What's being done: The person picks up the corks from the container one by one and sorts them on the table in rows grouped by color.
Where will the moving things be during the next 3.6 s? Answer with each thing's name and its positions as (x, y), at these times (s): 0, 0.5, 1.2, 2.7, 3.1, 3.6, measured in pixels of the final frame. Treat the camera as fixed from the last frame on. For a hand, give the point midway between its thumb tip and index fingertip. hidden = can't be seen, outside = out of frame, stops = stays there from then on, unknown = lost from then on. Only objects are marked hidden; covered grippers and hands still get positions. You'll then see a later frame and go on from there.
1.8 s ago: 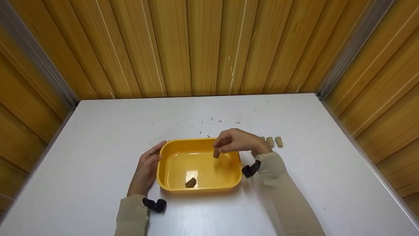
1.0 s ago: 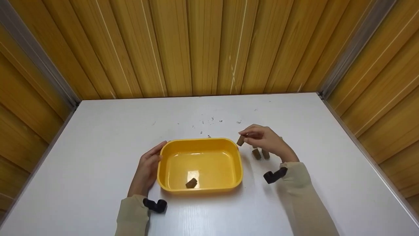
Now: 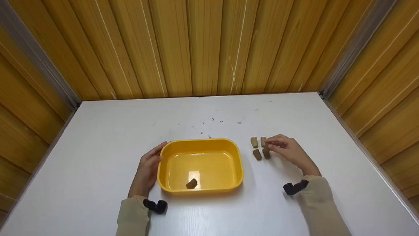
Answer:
dark brown cork: (266, 148) (274, 151) (277, 154) stops
right hand: (270, 145) (277, 149) (280, 151) (276, 143) (264, 139) (245, 143)

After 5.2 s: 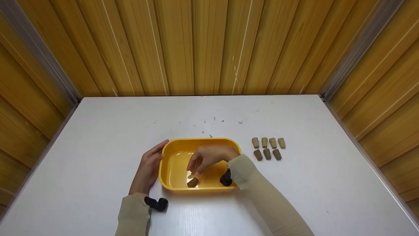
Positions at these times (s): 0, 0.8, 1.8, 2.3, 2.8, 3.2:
dark brown cork: (192, 182) (193, 183) (200, 167) (207, 158) (223, 144) (236, 140)
right hand: (197, 177) (196, 184) (202, 169) (209, 160) (227, 147) (240, 143)

